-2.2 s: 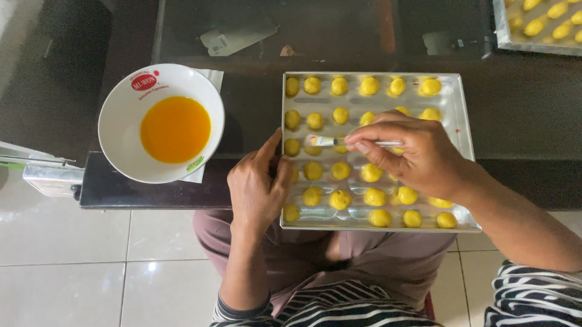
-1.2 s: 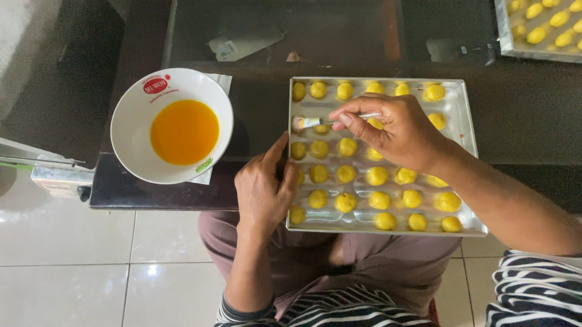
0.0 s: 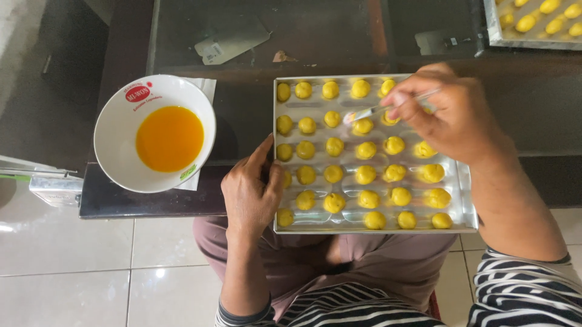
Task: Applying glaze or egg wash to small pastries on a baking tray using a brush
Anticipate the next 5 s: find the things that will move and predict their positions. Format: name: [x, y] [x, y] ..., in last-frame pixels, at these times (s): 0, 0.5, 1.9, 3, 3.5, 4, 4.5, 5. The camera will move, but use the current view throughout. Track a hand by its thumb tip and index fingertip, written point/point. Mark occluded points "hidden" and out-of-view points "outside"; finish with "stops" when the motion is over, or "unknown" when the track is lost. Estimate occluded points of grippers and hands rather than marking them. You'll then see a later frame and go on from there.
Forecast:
small pastry brush with clear handle: [393, 104] [410, 102] [475, 81] [430, 75] [416, 77] [372, 78] [380, 70] [350, 79]
right hand: [393, 97]/[386, 103] [417, 86]/[406, 100] [481, 58]/[469, 78] [437, 60]/[428, 72] [421, 66]/[411, 76] [377, 75]/[369, 74] [382, 61]/[375, 66] [355, 70]/[345, 76]

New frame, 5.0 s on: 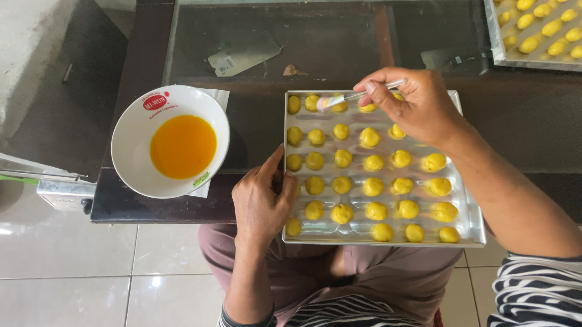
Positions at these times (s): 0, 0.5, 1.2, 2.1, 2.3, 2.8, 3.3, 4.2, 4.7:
small pastry brush with clear handle: [361, 94] [337, 99] [339, 125] [360, 127] [385, 113] [400, 112] [418, 119] [474, 93] [487, 134]
right hand: [367, 85]/[356, 90] [340, 94]/[330, 97] [343, 122]/[333, 127] [369, 125]/[358, 124] [389, 107]/[377, 112] [403, 108]/[393, 109] [419, 113]/[413, 119] [483, 80]/[466, 94] [489, 122]/[473, 135]

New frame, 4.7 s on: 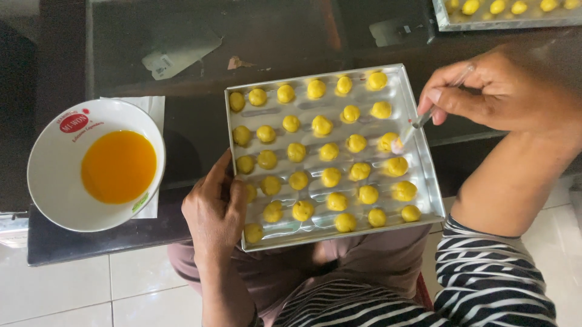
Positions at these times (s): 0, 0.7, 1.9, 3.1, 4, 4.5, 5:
small pastry brush with clear handle: [434, 108] [395, 118] [325, 133] [286, 157] [302, 160] [330, 159] [359, 152]
right hand: [433, 96]/[422, 110] [399, 118]/[385, 118] [329, 130]/[316, 133] [288, 160]/[277, 159] [301, 160]/[292, 163] [329, 153]/[323, 163] [356, 150]/[353, 156]

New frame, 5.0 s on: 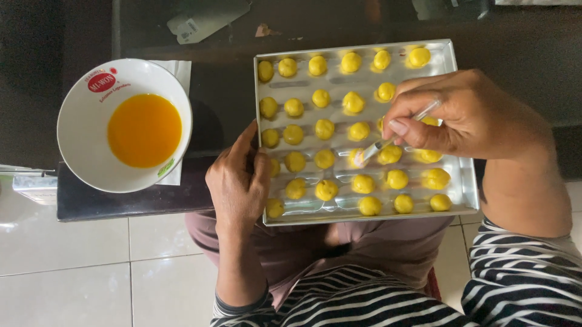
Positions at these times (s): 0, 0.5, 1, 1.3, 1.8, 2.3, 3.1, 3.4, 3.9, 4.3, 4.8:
small pastry brush with clear handle: [398, 131] [419, 128] [425, 118] [462, 117] [489, 162] [517, 215] [467, 212] [429, 210] [385, 211] [331, 210] [322, 229]
right hand: [397, 128]/[389, 135] [412, 124]/[406, 130] [419, 115]/[418, 116] [453, 108]/[449, 107] [502, 160]/[482, 160] [542, 226]/[508, 215] [490, 218]/[459, 213] [447, 215]/[422, 215] [394, 212]/[379, 214] [336, 215]/[325, 211] [330, 233]/[319, 232]

